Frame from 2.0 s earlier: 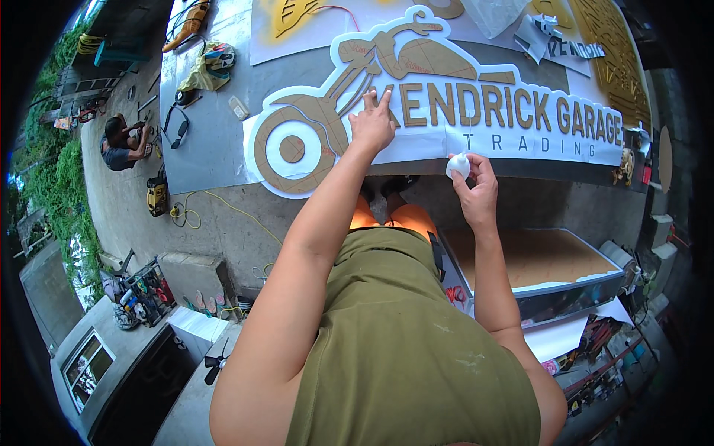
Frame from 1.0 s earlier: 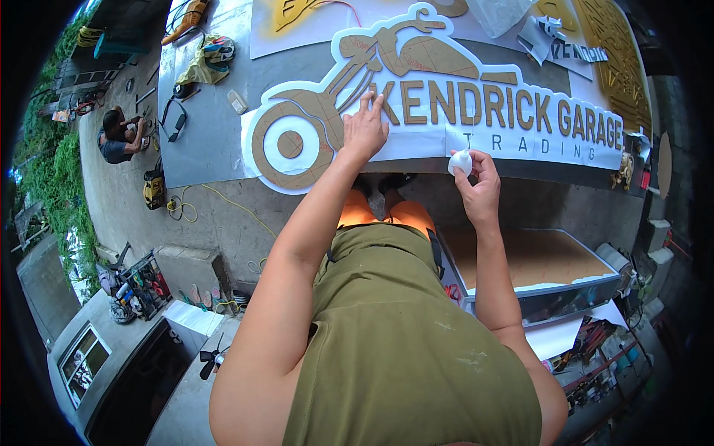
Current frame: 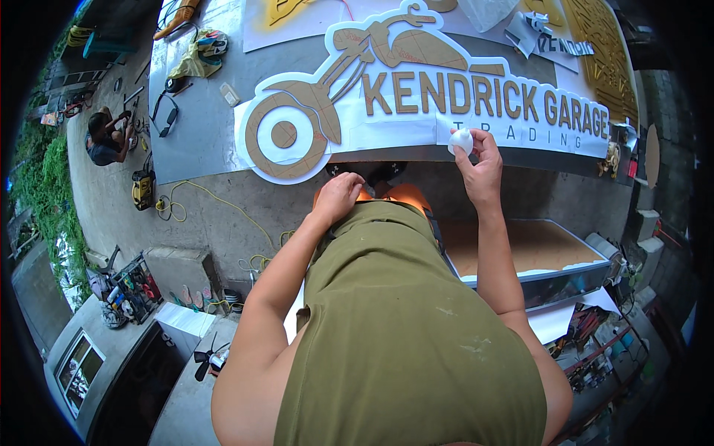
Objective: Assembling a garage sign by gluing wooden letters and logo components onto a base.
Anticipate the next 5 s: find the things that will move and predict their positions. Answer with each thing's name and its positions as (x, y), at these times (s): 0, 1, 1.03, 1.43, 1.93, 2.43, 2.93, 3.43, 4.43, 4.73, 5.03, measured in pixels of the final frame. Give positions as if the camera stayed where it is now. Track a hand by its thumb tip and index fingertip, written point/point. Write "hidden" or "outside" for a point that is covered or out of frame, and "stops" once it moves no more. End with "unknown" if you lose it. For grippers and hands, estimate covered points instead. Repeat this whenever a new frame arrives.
small white glue bottle: (461, 142) (345, 164) (337, 162) (220, 132) (213, 128) stops
left hand: (360, 186)/(360, 181) (363, 176)/(369, 141) (355, 172)/(361, 142) (240, 129)/(238, 120) (226, 124)/(221, 119) (232, 148)/(216, 144) (140, 259)/(119, 246) (131, 310)/(121, 304) (252, 180)/(250, 175) (246, 174)/(243, 170) (251, 170)/(249, 163)
right hand: (454, 148)/(465, 134) (358, 172)/(367, 153) (351, 171)/(359, 152) (339, 190)/(344, 174) (415, 226)/(416, 226) (398, 217)/(402, 214) stops

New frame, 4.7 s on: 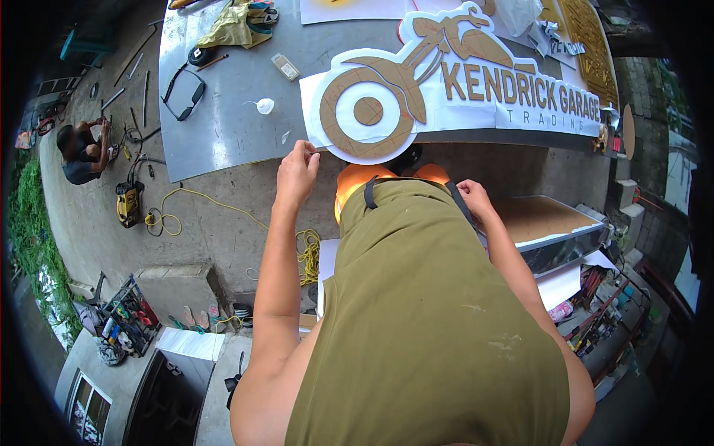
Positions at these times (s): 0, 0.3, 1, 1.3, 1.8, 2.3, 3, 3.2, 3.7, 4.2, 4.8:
thin white cigarette: (320, 148) (321, 146) (315, 139) (317, 140) (322, 142) (318, 141) (316, 136) (315, 137) (302, 144) (301, 147) hidden
left hand: (317, 155)/(311, 151) (323, 151)/(317, 143) (324, 139)/(316, 126) (327, 140)/(319, 127) (332, 143)/(325, 128) (329, 142)/(322, 127) (325, 138)/(319, 123) (324, 139)/(316, 125) (310, 144)/(304, 133) (309, 145)/(298, 135) (308, 139)/(301, 133)

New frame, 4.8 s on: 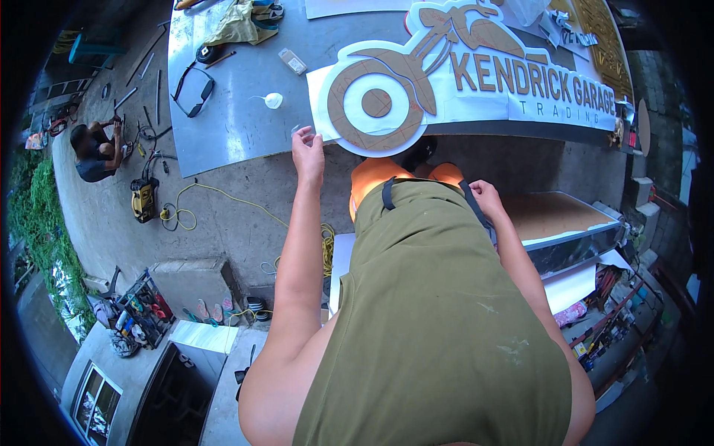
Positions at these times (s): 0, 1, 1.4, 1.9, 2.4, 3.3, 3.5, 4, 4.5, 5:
left hand: (317, 132)/(310, 126) outside outside (348, 416)/(341, 435) (362, 205)/(351, 175) (347, 143)/(343, 133) (338, 134)/(335, 127) (338, 136)/(336, 129) (342, 140)/(338, 131) (345, 142)/(340, 132)

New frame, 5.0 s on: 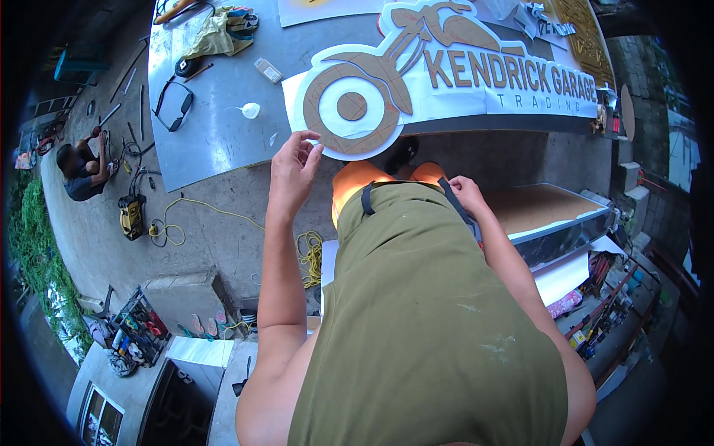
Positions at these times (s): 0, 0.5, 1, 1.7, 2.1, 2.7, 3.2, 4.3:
left hand: (320, 148)/(315, 138) (314, 148)/(310, 138) (305, 146)/(300, 140) stops

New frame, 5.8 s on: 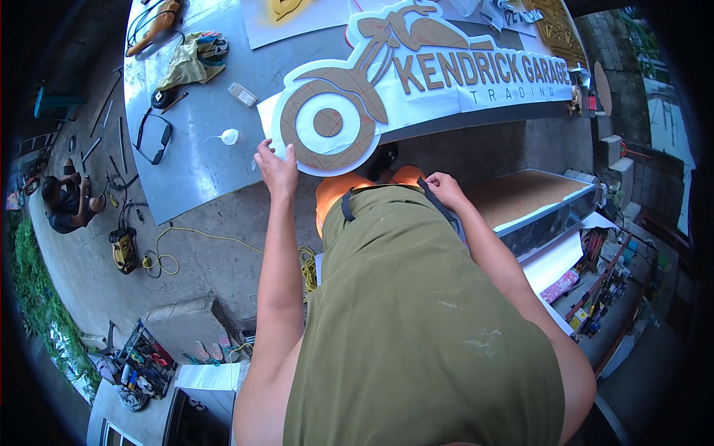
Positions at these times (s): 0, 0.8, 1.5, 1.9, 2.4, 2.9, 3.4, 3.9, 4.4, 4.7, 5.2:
left hand: (291, 147)/(268, 141) (296, 145)/(270, 140) (385, 340)/(424, 322) outside outside (394, 230)/(375, 195) (342, 171)/(332, 163) (332, 169)/(325, 161) (317, 141)/(301, 118) (335, 138)/(319, 109) (331, 147)/(312, 121)
right hand: (424, 184)/(427, 184) (425, 184)/(428, 184) (431, 187)/(432, 186) (431, 187)/(432, 186) (429, 187)/(431, 186) (427, 187)/(431, 187) (422, 187)/(424, 186) (420, 185)/(421, 184) (381, 160)/(383, 157) (372, 163)/(374, 159) (367, 153)/(368, 140)

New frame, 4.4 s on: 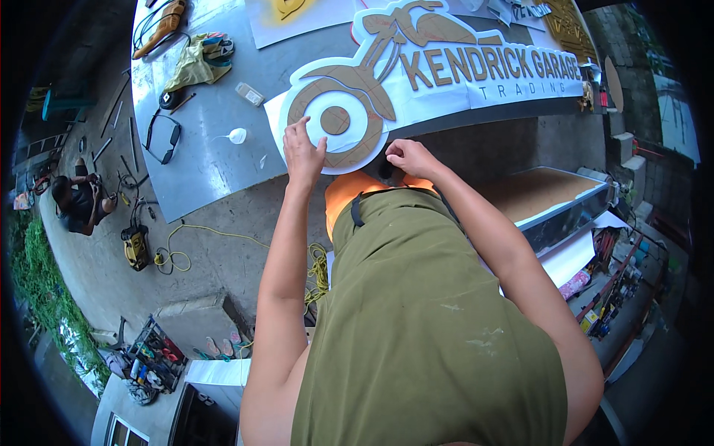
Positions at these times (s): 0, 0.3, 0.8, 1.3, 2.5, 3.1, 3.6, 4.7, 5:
small wooden disc (wheel hub): (335, 120) (334, 121) (322, 131) (310, 142) (291, 179) (294, 192) (354, 97) hidden hidden
wooden ring (wheel tire): (335, 122) (335, 122) (335, 122) (332, 124) (390, 59) (382, 60) (389, 54) (391, 48) (391, 48)
left hand: (323, 140)/(306, 118) (341, 136)/(324, 108) (337, 146)/(317, 121) (307, 142)/(302, 145) (280, 178)/(283, 178) (287, 193)/(285, 188) (346, 104)/(337, 91) (360, 160)/(347, 153) (410, 194)/(401, 186)
right hand: (388, 159)/(390, 155) (379, 162)/(381, 158) (374, 151)/(375, 138) (367, 153)/(356, 145) (403, 104)/(400, 88) (395, 100)/(393, 85) (401, 95)/(396, 83) (562, 126)/(561, 125) (579, 112)/(579, 109)

